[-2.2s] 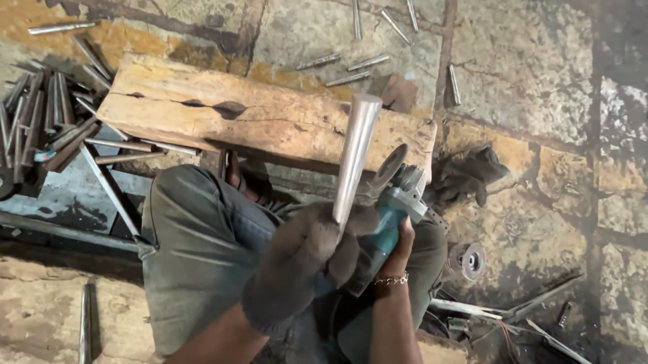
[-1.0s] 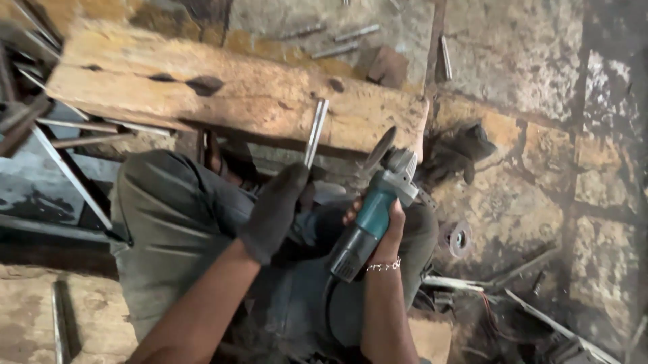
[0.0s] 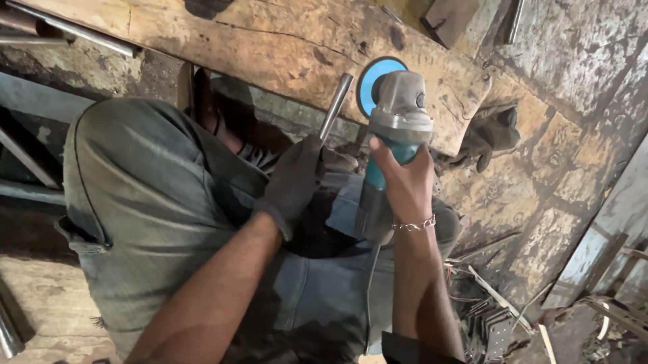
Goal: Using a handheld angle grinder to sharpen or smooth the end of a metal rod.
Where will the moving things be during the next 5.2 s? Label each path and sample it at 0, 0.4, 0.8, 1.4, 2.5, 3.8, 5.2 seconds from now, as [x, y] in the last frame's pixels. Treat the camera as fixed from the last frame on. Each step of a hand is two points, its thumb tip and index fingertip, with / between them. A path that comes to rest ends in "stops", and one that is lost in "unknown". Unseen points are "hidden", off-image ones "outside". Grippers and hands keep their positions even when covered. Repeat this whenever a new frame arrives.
shiny tapered metal rod: [332, 115] [325, 121] [324, 121] [321, 133] [321, 121] [326, 126] [330, 120]
teal angle grinder with blue disc: [391, 152] [381, 149] [378, 144] [364, 157] [373, 140] [370, 138] [384, 141]
left hand: [313, 138]/[325, 160] [311, 137]/[326, 157] [309, 139]/[320, 155] [311, 140]/[319, 157] [304, 139]/[317, 158] [315, 142]/[309, 154] [316, 142]/[311, 156]
right hand: [374, 141]/[392, 132] [353, 145]/[393, 127] [347, 143]/[390, 124] [333, 160]/[373, 138] [342, 140]/[388, 129] [337, 141]/[385, 134] [353, 143]/[399, 133]

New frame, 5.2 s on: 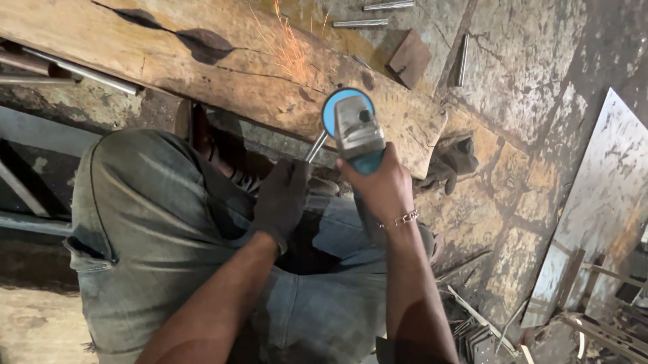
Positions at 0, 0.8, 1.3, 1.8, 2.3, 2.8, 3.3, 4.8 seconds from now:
teal angle grinder with blue disc: [364, 162] [366, 144] [364, 171] [360, 167] [361, 155] [362, 144] [367, 167] [361, 169]
right hand: [338, 164]/[376, 154] [340, 142]/[376, 140] [338, 171]/[373, 160] [335, 169]/[370, 158] [335, 156]/[371, 149] [338, 141]/[371, 139] [341, 167]/[375, 154] [336, 172]/[368, 158]

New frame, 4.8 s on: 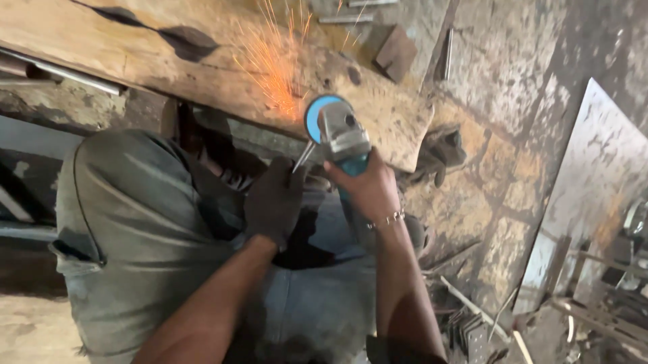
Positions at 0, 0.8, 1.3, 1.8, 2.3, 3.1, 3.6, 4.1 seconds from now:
shiny tapered metal rod: [305, 154] [310, 146] [315, 142] [316, 143] [315, 143] [310, 150] [310, 152] [309, 159]
teal angle grinder with blue disc: [352, 164] [359, 156] [360, 146] [363, 142] [373, 142] [355, 163] [356, 167] [350, 163]
right hand: [327, 167]/[359, 153] [334, 157]/[367, 142] [335, 145]/[371, 141] [340, 143]/[373, 140] [349, 140]/[384, 135] [330, 164]/[364, 152] [332, 170]/[366, 159] [325, 170]/[362, 158]

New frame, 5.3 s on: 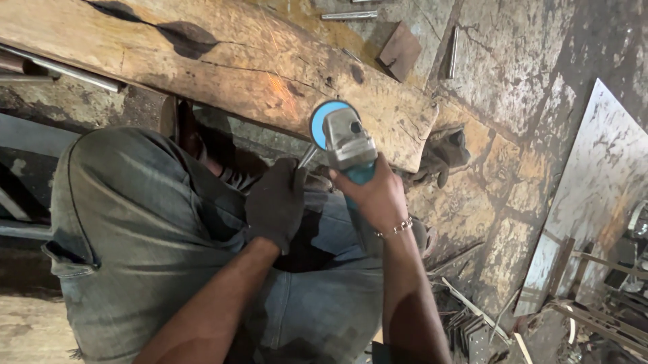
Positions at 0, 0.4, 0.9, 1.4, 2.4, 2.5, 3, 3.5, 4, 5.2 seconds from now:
shiny tapered metal rod: [309, 154] [305, 160] [305, 160] [309, 156] [308, 157] [305, 160] [311, 155] [313, 150] [312, 156] [331, 146]
teal angle grinder with blue disc: [357, 172] [351, 180] [352, 179] [355, 171] [358, 184] [353, 187] [358, 172] [361, 161] [361, 168] [387, 226]
left hand: [303, 169]/[295, 167] [304, 169]/[296, 172] [304, 172]/[296, 171] [302, 174]/[295, 172] [305, 170]/[296, 174] [305, 170]/[296, 173] [306, 171]/[297, 172] [306, 172]/[296, 171] [299, 174]/[293, 177] [312, 169]/[308, 173]
right hand: [332, 175]/[366, 158] [325, 185]/[363, 161] [326, 184]/[363, 165] [330, 173]/[369, 167] [332, 186]/[369, 164] [328, 192]/[368, 164] [334, 176]/[367, 165] [335, 162]/[370, 155] [336, 172]/[372, 165] [419, 216]/[380, 201]

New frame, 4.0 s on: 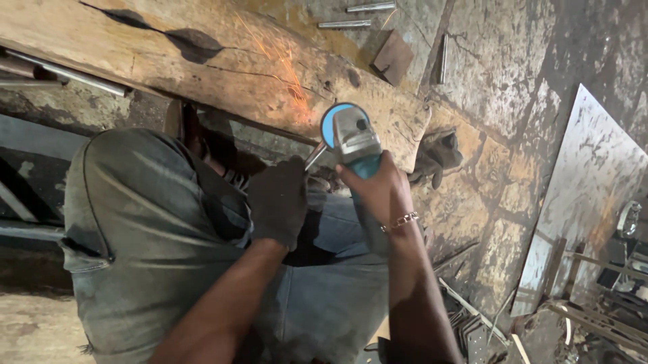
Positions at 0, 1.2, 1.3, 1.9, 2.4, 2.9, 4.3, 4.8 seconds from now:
shiny tapered metal rod: [315, 155] [334, 146] [331, 142] [461, 182] [552, 262] [535, 249] [508, 240] [491, 228]
teal angle grinder with blue disc: [362, 166] [389, 223] [390, 225] [416, 228] [417, 228] [416, 226] [413, 229] [411, 234]
left hand: [303, 173]/[297, 175] [315, 168]/[311, 172] [315, 167]/[314, 176] [428, 244]/[431, 221] [526, 342]/[512, 283] [499, 325]/[496, 271] [477, 302]/[471, 311] [460, 291]/[464, 270]
right hand: [338, 170]/[373, 164] [420, 212]/[381, 199] [420, 221]/[377, 204] [446, 231]/[405, 206] [446, 234]/[404, 204] [446, 231]/[406, 203] [445, 232]/[404, 207] [444, 233]/[401, 207]

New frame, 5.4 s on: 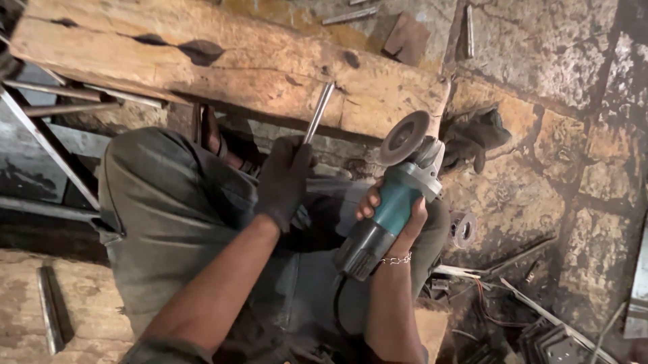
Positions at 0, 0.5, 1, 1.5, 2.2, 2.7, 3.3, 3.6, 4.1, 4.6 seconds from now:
shiny tapered metal rod: [318, 114] [317, 124] [313, 127] [305, 134] [304, 140] [303, 145] [304, 142] [300, 145] [303, 135] [303, 136]
teal angle grinder with blue disc: [395, 205] [382, 176] [369, 144] [357, 151] [352, 152] [344, 156] [351, 151] [350, 160] [360, 152] [358, 154]
right hand: [426, 202]/[382, 183] [382, 162]/[379, 161] [341, 146]/[375, 128] [329, 156]/[367, 137] [324, 158]/[363, 139] [318, 164]/[355, 143] [325, 156]/[366, 146] [322, 164]/[359, 144] [333, 153]/[368, 135] [329, 159]/[367, 141]

